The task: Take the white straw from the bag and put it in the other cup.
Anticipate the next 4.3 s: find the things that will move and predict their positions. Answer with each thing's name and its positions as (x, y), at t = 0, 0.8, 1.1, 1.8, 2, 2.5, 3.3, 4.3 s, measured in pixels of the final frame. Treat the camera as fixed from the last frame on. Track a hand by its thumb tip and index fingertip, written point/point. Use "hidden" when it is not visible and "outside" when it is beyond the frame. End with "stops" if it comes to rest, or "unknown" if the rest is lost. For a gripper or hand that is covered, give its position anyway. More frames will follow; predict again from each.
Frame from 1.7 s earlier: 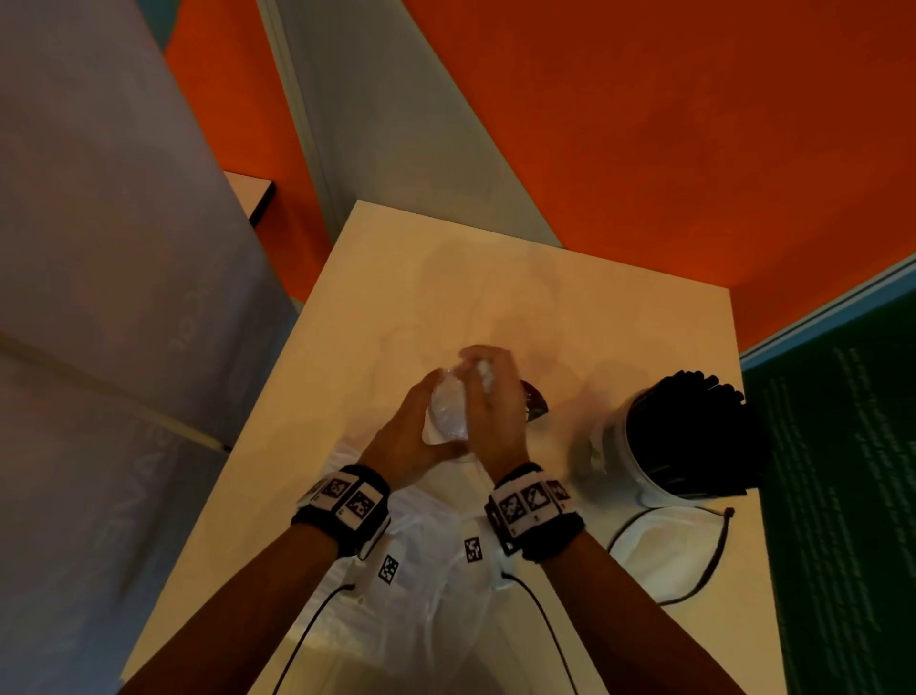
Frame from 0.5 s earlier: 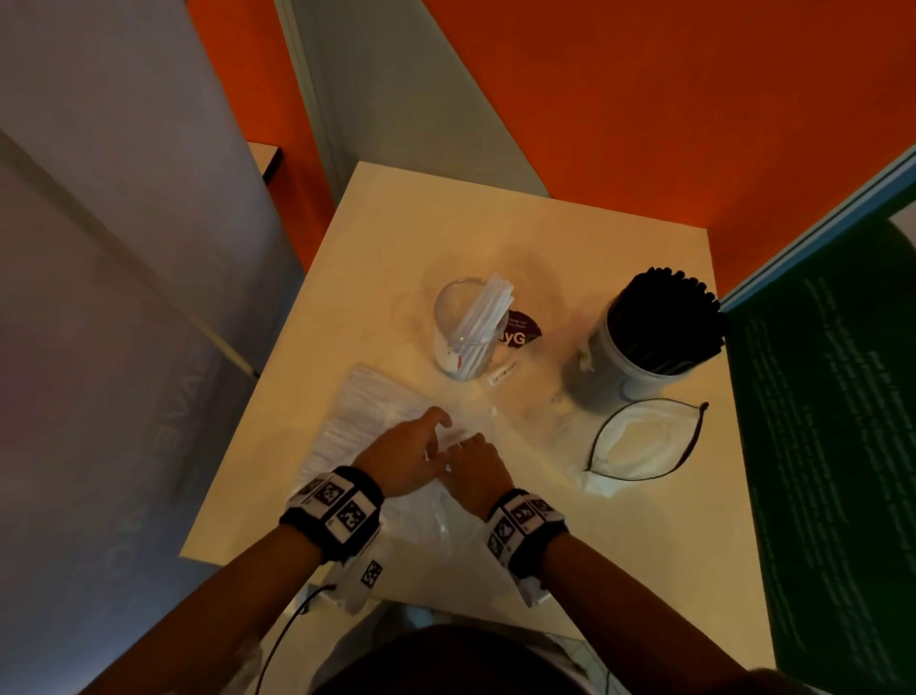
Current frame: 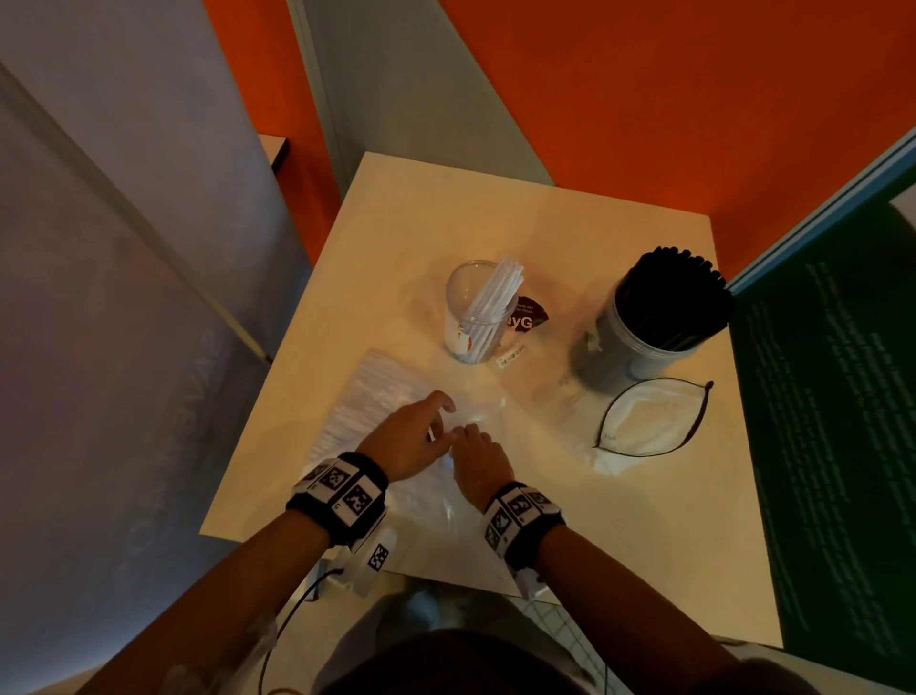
clear plastic bag of straws: (401, 444) (409, 440) (408, 440) (410, 433) (417, 425) (417, 425) (417, 425) (412, 436)
bunch of white straws: hidden hidden hidden (547, 418) (586, 392) (562, 335) (512, 240) hidden
left hand: (456, 434)/(454, 411) (466, 426)/(463, 405) (465, 428)/(462, 407) (530, 454)/(530, 386) (564, 418)/(558, 386) (552, 354)/(556, 365) (522, 285)/(497, 223) (461, 439)/(456, 426)
right hand: (459, 454)/(455, 431) (457, 452)/(463, 428) (469, 451)/(472, 432) (606, 408)/(606, 419) (618, 385)/(616, 389) (595, 232)/(549, 261) (497, 225)/(499, 220) (459, 461)/(459, 445)

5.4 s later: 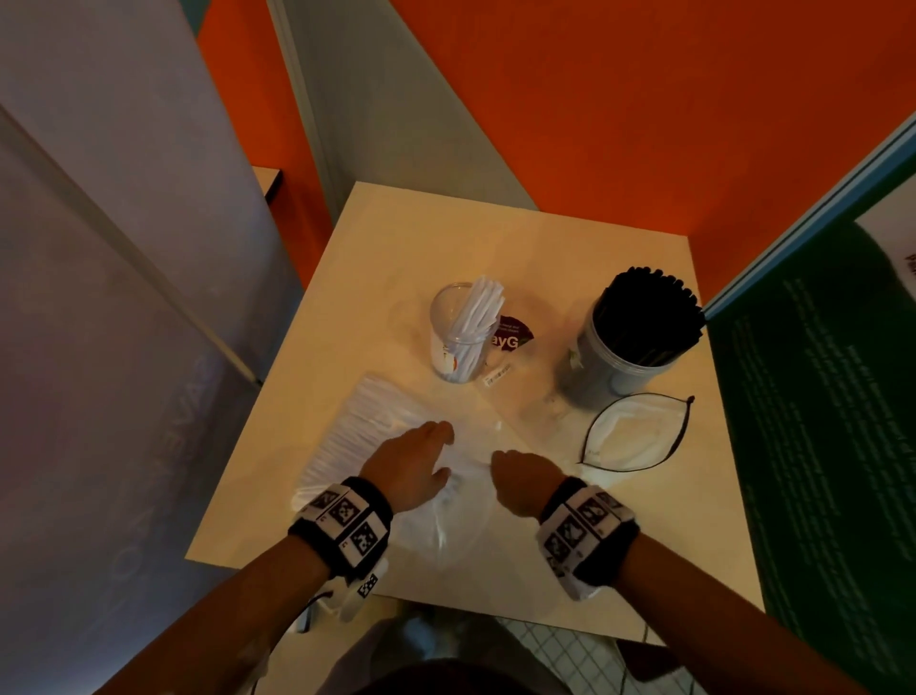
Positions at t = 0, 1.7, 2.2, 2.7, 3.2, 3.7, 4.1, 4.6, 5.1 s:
clear plastic bag of straws: (394, 466) (412, 466) (412, 466) (412, 466) (412, 466) (406, 451) (400, 450) stops
bunch of white straws: (469, 464) (509, 244) (461, 299) hidden hidden hidden hidden hidden hidden
left hand: (454, 466)/(453, 439) (483, 341)/(445, 262) (475, 341)/(456, 285) (469, 346)/(448, 286) (478, 347)/(444, 282) (486, 456)/(455, 440) (455, 440)/(448, 435) (456, 432)/(449, 426) (476, 449)/(473, 400)
right hand: (497, 473)/(498, 462) (506, 223)/(511, 217) (436, 314)/(467, 256) (448, 282)/(441, 274) (471, 271)/(491, 245) (483, 471)/(468, 473) (453, 452)/(450, 461) (446, 462)/(445, 449) (496, 440)/(497, 437)

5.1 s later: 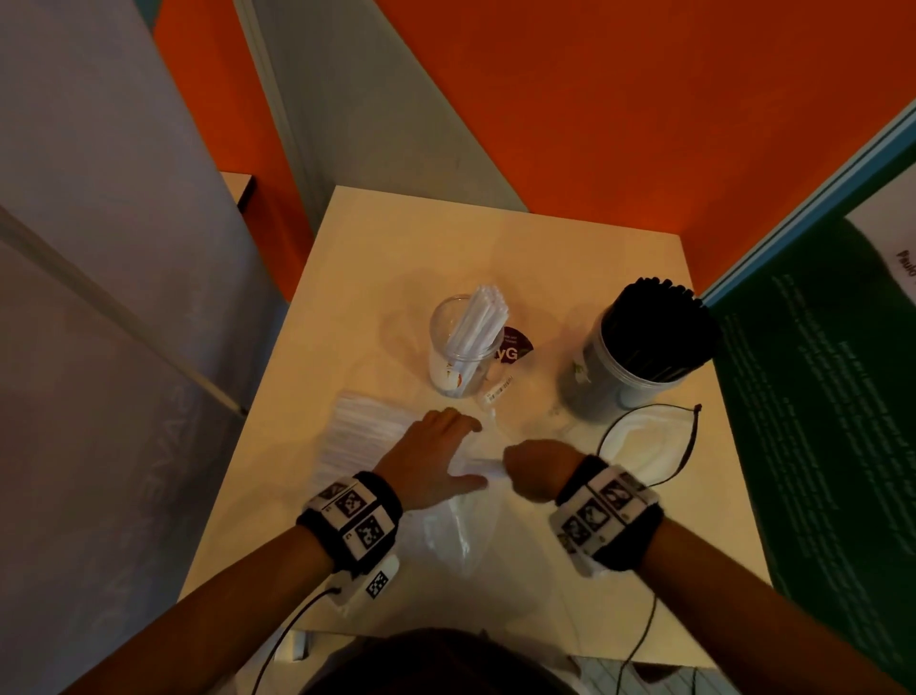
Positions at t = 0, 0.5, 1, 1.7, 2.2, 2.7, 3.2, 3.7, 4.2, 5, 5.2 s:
clear plastic bag of straws: (404, 480) (408, 470) (408, 470) (408, 470) (408, 470) (408, 470) (408, 470) (409, 480) (411, 493) (421, 489) (427, 476)
bunch of white straws: (479, 467) (560, 398) (521, 331) (472, 321) hidden hidden hidden hidden hidden hidden hidden
bunch of white straws: hidden hidden hidden hidden hidden hidden hidden hidden hidden (546, 470) (584, 451)
left hand: (488, 481)/(481, 426) (537, 414)/(533, 408) (522, 360)/(522, 336) (478, 354)/(446, 292) (453, 357)/(441, 321) (476, 357)/(443, 296) (470, 412)/(440, 400) (446, 470)/(431, 480) (451, 478)/(434, 487) (535, 506)/(541, 425) (571, 476)/(570, 414)
right hand: (508, 468)/(507, 462) (546, 361)/(551, 363) (504, 323)/(507, 303) (476, 301)/(511, 264) (412, 339)/(415, 315) (469, 291)/(470, 278) (514, 433)/(490, 440) (446, 486)/(441, 476) (450, 503)/(445, 470) (595, 467)/(590, 451) (632, 449)/(617, 438)

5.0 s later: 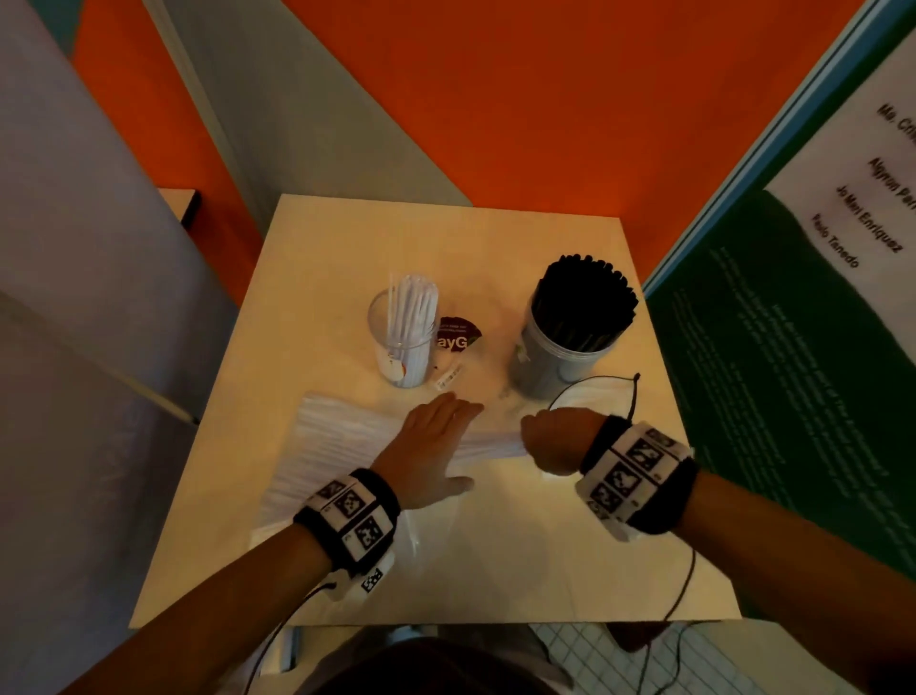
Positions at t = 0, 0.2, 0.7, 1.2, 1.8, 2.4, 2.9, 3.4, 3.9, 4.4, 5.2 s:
bunch of white straws: (487, 446) (518, 423) (499, 370) (443, 252) hidden hidden hidden hidden hidden hidden hidden
bunch of white straws: hidden hidden hidden hidden hidden hidden hidden hidden (435, 468) (497, 399) (435, 245)
left hand: (477, 480)/(479, 403) (509, 448)/(507, 390) (496, 388)/(502, 389) (444, 319)/(418, 287) (393, 360)/(370, 332) (415, 462)/(400, 466) (410, 460)/(397, 469) (406, 458)/(394, 465) (414, 461)/(411, 430) (491, 412)/(489, 407) (435, 316)/(412, 273)
right hand: (529, 436)/(529, 424) (555, 414)/(547, 407) (505, 287)/(474, 315) (450, 213)/(454, 177) (436, 285)/(435, 269) (416, 484)/(413, 479) (403, 496)/(401, 478) (405, 489)/(402, 469) (472, 461)/(475, 461) (493, 374)/(512, 378) (444, 213)/(448, 182)

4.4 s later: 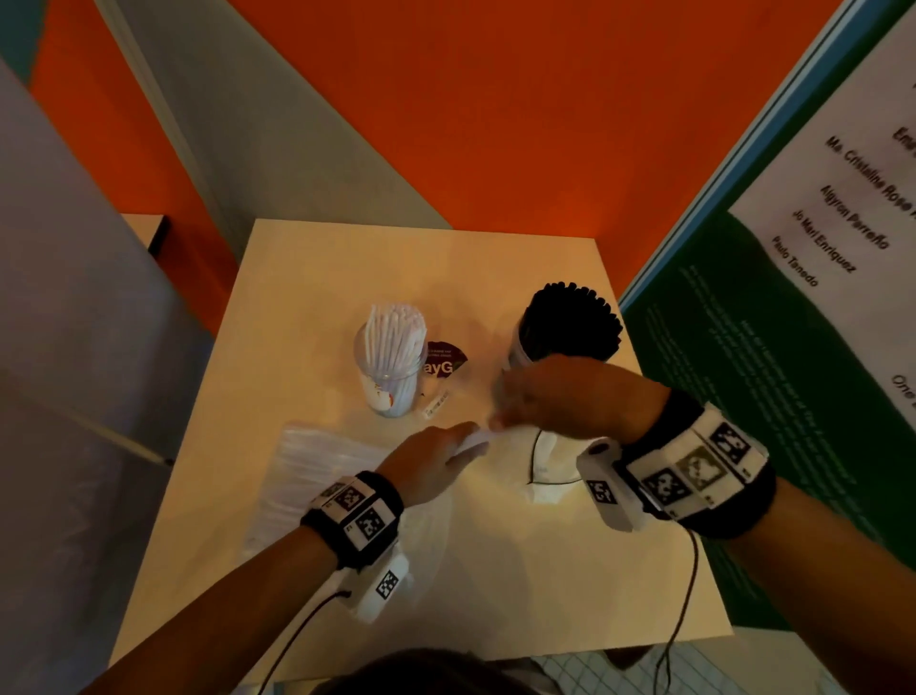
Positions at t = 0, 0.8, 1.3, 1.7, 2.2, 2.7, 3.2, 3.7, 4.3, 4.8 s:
clear plastic bag of straws: (346, 502) (346, 502) (346, 502) (346, 502) (346, 502) (346, 502) (351, 513) (352, 521) (346, 517) (363, 504)
bunch of white straws: (490, 433) (425, 282) hidden hidden hidden hidden hidden hidden hidden hidden
bunch of white straws: hidden hidden hidden hidden hidden hidden hidden hidden (450, 493) (503, 395)
left hand: (483, 445)/(480, 438) (424, 350)/(399, 307) (404, 374)/(366, 322) (390, 381)/(363, 331) (403, 371)/(370, 320) (401, 446)/(371, 440) (396, 489)/(382, 496) (399, 495)/(385, 500) (429, 500)/(418, 465) (485, 418)/(488, 422)
right hand: (488, 412)/(505, 413) (432, 250)/(436, 221) (365, 345)/(400, 284) (346, 337)/(343, 332) (360, 317)/(371, 284) (448, 457)/(437, 471) (402, 505)/(395, 501) (402, 519)/(398, 501) (493, 474)/(493, 477) (492, 339)/(502, 352)

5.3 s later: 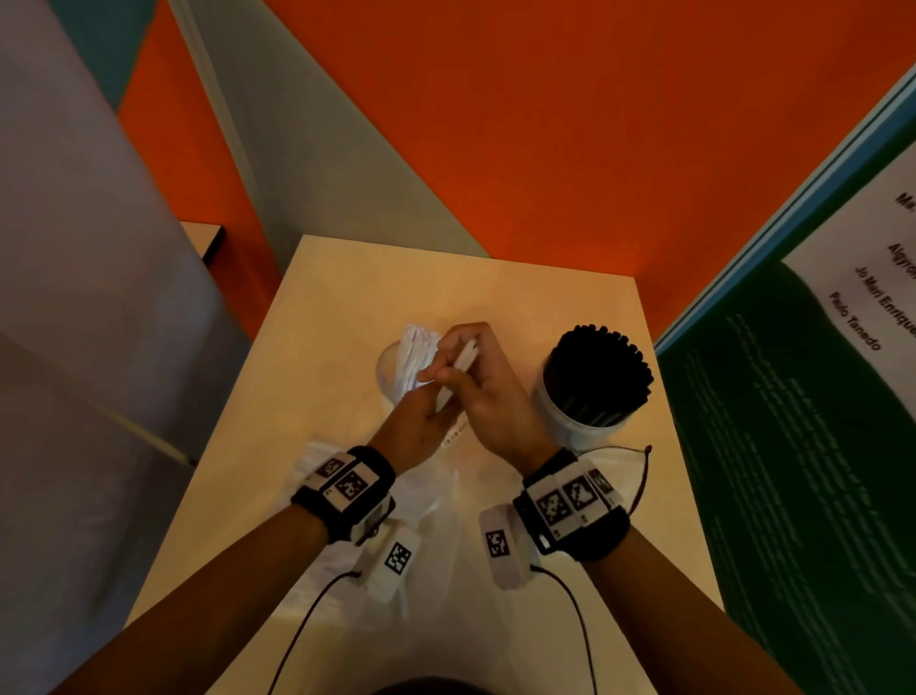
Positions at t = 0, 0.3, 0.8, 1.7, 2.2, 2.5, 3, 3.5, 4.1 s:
clear plastic bag of straws: (369, 533) (369, 533) (369, 533) (353, 543) (354, 542) (353, 536) (344, 537) (367, 534) (367, 534)
bunch of white straws: (457, 374) (459, 326) hidden hidden hidden hidden hidden hidden hidden
bunch of white straws: hidden hidden hidden hidden hidden hidden (481, 505) (480, 414) (441, 313)
left hand: (463, 391)/(472, 381) (417, 398)/(408, 370) (414, 438)/(406, 427) (406, 507)/(396, 509) (399, 508)/(393, 510) (402, 509)/(394, 510) (472, 551)/(472, 464) (462, 435)/(471, 447) (399, 432)/(390, 393)
right hand: (439, 366)/(440, 349) (473, 284)/(480, 252) (451, 335)/(446, 317) (398, 547)/(395, 528) (393, 562)/(391, 529) (404, 554)/(404, 527) (535, 500)/(534, 493) (509, 361)/(523, 307) (435, 282)/(436, 283)

